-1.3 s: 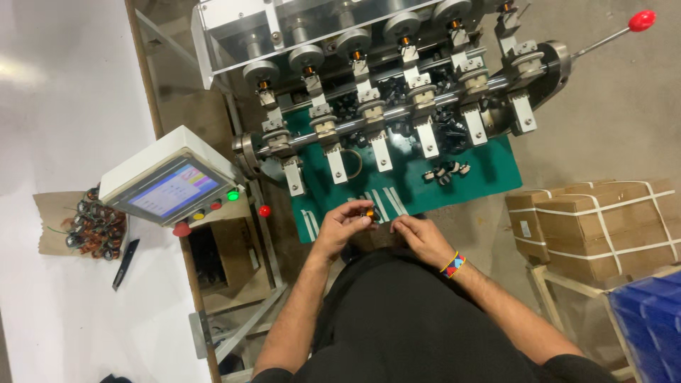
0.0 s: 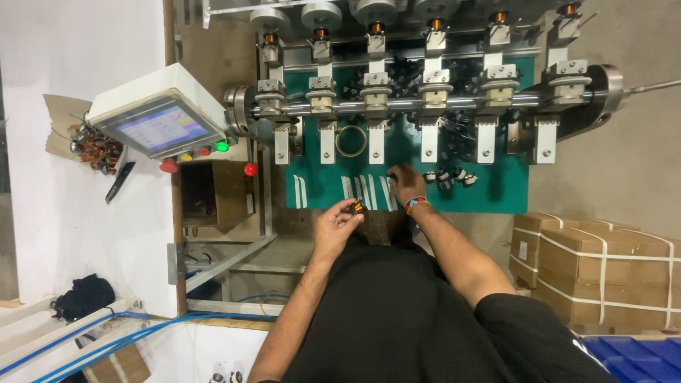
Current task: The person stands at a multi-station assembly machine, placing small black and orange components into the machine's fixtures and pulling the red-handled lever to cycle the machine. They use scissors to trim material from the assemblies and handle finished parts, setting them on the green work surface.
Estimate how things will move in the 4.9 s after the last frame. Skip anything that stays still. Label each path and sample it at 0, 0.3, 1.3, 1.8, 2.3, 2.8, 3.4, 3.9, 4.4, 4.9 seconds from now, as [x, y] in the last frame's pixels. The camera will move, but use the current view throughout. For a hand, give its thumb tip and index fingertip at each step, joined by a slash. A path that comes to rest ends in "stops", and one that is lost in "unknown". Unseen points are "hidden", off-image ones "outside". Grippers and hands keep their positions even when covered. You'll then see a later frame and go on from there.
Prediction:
copper-wound bobbin: [358, 207] [350, 207] [376, 201] [402, 209] [420, 218] [453, 191] stops
white tape strip: [392, 193] [387, 190] [386, 203] [401, 203] [415, 216] hidden hidden hidden hidden hidden
handful of black bobbins: hidden hidden hidden hidden hidden hidden hidden hidden [387, 165] [397, 185]
left hand: [360, 217]/[355, 200] [353, 217]/[349, 200] [378, 209]/[381, 193] [392, 209]/[399, 199] [414, 215]/[412, 196] [407, 145]/[390, 111] [416, 150]/[404, 121] [401, 154]/[409, 134] [377, 135]/[396, 135] [398, 156]/[410, 166]
right hand: [383, 177]/[384, 163] [388, 182]/[390, 169] [388, 216]/[393, 209] [415, 200]/[416, 192] [420, 226]/[421, 212] [443, 211]/[455, 199] [438, 258]/[441, 256] [443, 264]/[445, 264] [443, 252]/[441, 250] [414, 176]/[419, 166]

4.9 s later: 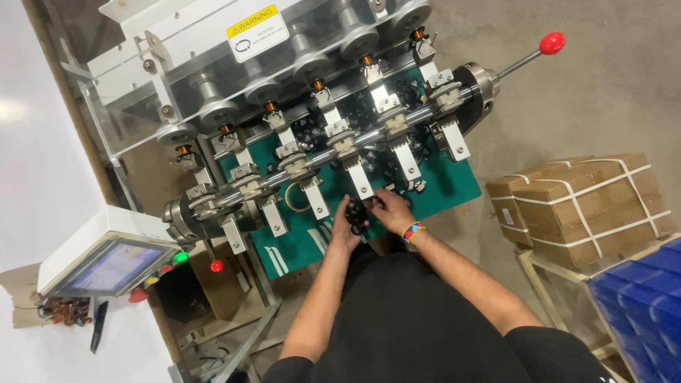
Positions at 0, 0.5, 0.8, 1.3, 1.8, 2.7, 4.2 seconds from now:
handful of black bobbins: [356, 216] [370, 225] [385, 227] [375, 252] [401, 221] [363, 237] [364, 257]
black plastic bobbin: hidden [391, 207] [429, 192] [464, 165] stops
black plastic bobbin: hidden hidden hidden hidden [417, 211] [410, 181] [413, 182]
left hand: [345, 190]/[361, 194] [373, 203]/[384, 206] [382, 206]/[394, 204] [375, 230]/[377, 223] [408, 218]/[408, 194] [353, 209]/[356, 211] [364, 227]/[373, 234]
right hand: [367, 202]/[367, 191] [384, 216]/[386, 194] [419, 192]/[414, 183] [445, 159]/[439, 158] [402, 211]/[398, 204] [408, 176]/[405, 175] [386, 235]/[376, 202]

